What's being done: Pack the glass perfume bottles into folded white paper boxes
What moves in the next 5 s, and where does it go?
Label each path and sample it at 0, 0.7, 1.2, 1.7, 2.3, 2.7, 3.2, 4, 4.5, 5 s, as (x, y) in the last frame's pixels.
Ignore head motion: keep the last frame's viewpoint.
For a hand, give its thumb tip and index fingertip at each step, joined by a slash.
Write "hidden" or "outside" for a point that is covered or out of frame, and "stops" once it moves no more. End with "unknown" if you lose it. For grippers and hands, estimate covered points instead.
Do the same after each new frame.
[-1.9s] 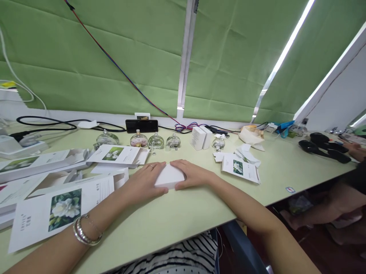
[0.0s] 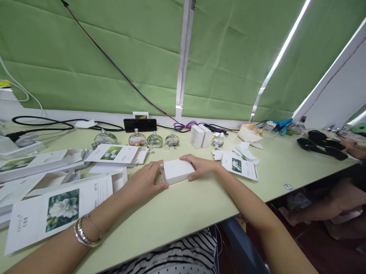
plain white paper box insert: (177, 170) (176, 159) (172, 166) (100, 195) stops
white perfume box with flower print: (62, 209) (58, 207) (146, 181) (166, 153) (173, 154) (182, 147) (176, 157) (166, 175) stops
left hand: (166, 183)/(162, 162) (120, 182)/(129, 176) (134, 148)/(135, 148) unknown
right hand: (188, 182)/(179, 159) (184, 169)/(185, 157) (182, 171)/(177, 158) (181, 163)/(178, 153) (182, 160)/(178, 157) (181, 163)/(178, 153) (192, 146)/(193, 142) (182, 170)/(180, 170) (188, 183)/(177, 163) (184, 182)/(176, 163)

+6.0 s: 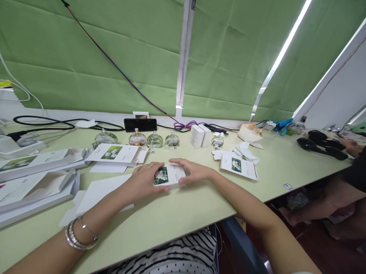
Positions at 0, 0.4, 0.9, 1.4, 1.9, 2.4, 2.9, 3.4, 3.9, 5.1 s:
plain white paper box insert: (102, 193) (102, 193) (102, 193) (134, 186) (161, 180) (167, 171) (168, 172) (171, 171) (171, 173) (168, 166)
white perfume box with flower print: (168, 175) (179, 160) (180, 151) (199, 141) stops
left hand: (168, 187)/(164, 165) (167, 170)/(152, 144) (164, 174)/(155, 150) unknown
right hand: (177, 185)/(168, 162) (181, 175)/(175, 154) (182, 157)/(186, 151) (196, 146)/(207, 137) (169, 188)/(166, 160) (181, 178)/(175, 161) (181, 183)/(174, 161) (184, 181)/(177, 160) (184, 183)/(177, 161) (180, 183)/(173, 162)

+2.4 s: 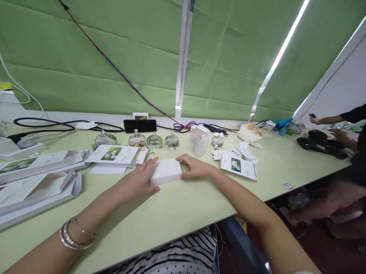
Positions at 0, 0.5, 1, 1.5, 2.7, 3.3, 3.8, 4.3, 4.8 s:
left hand: (158, 185)/(157, 159) (157, 185)/(157, 159) (158, 189)/(154, 156) (160, 188)/(157, 158) (166, 175)/(155, 149) (169, 174)/(154, 146) (161, 183)/(158, 158) (160, 182)/(163, 164) (158, 180)/(161, 163)
right hand: (181, 178)/(175, 161) (180, 184)/(174, 162) (184, 181)/(176, 160) (184, 183)/(176, 162) (180, 184)/(172, 162) (172, 190)/(169, 162) (184, 182)/(177, 161) stops

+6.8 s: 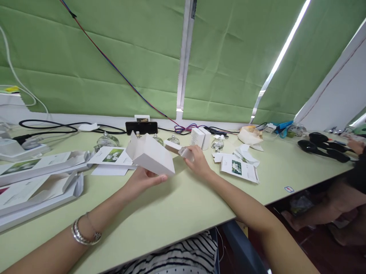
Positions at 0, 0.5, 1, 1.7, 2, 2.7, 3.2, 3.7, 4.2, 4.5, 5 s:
plain white paper box insert: (152, 155) (152, 153) (150, 154) (153, 154) (161, 159) hidden hidden hidden hidden hidden hidden
white perfume box with flower print: (178, 150) (171, 162) (172, 164) (172, 165) (169, 164) (199, 142) stops
left hand: (168, 172)/(164, 159) (166, 167)/(151, 152) (168, 170)/(162, 158) (158, 161)/(135, 138) (163, 168)/(162, 157) (164, 182)/(167, 170) (164, 182)/(166, 175) stops
right hand: (186, 159)/(184, 150) (176, 172)/(169, 162) (176, 173)/(169, 161) (176, 173)/(170, 158) (175, 175)/(169, 160) (200, 148)/(207, 141) (199, 148)/(207, 138) (181, 162)/(175, 163) (195, 152)/(206, 141) (190, 153)/(200, 144) (190, 154)/(201, 144)

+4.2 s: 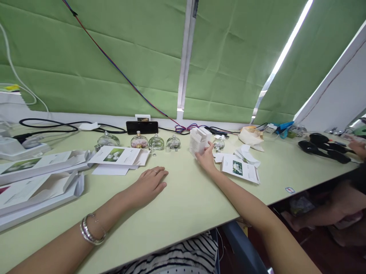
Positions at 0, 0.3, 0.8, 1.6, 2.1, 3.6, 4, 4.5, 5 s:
round clear glass perfume bottle: (173, 143) (173, 143) (173, 143) (173, 143) (173, 143) (167, 151) (164, 170) (164, 170) (166, 174)
small spray nozzle: hidden hidden hidden hidden hidden hidden hidden (170, 150) (167, 163)
left hand: (165, 182)/(167, 174) (165, 182)/(168, 174) (165, 181)/(167, 174) (165, 181)/(168, 174) (165, 182)/(167, 174) (164, 167)/(151, 148) (166, 172)/(164, 165) (166, 173)/(165, 166) (169, 177)/(170, 166)
right hand: (196, 152)/(207, 141) (191, 153)/(201, 144) (191, 154)/(202, 143) (194, 154)/(197, 149) (202, 155)/(205, 147) (167, 149)/(168, 144) (174, 149)/(171, 148) (171, 153)/(167, 152) (172, 164)/(162, 163)

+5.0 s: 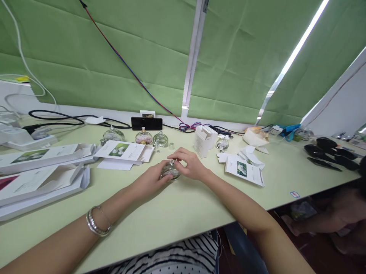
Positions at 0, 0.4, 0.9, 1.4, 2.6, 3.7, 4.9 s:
white perfume box with flower print: (205, 141) (205, 141) (205, 141) (205, 141) (205, 141) (205, 141) (170, 158)
small clear bottle cap: (172, 146) (172, 146) (172, 146) (172, 146) (173, 145) (173, 161) hidden
right hand: (177, 162)/(167, 160) (177, 161)/(171, 161) (175, 162)/(169, 162) (174, 162)/(169, 162) (173, 150)/(168, 143) (175, 168)/(171, 156) (180, 167)/(173, 158)

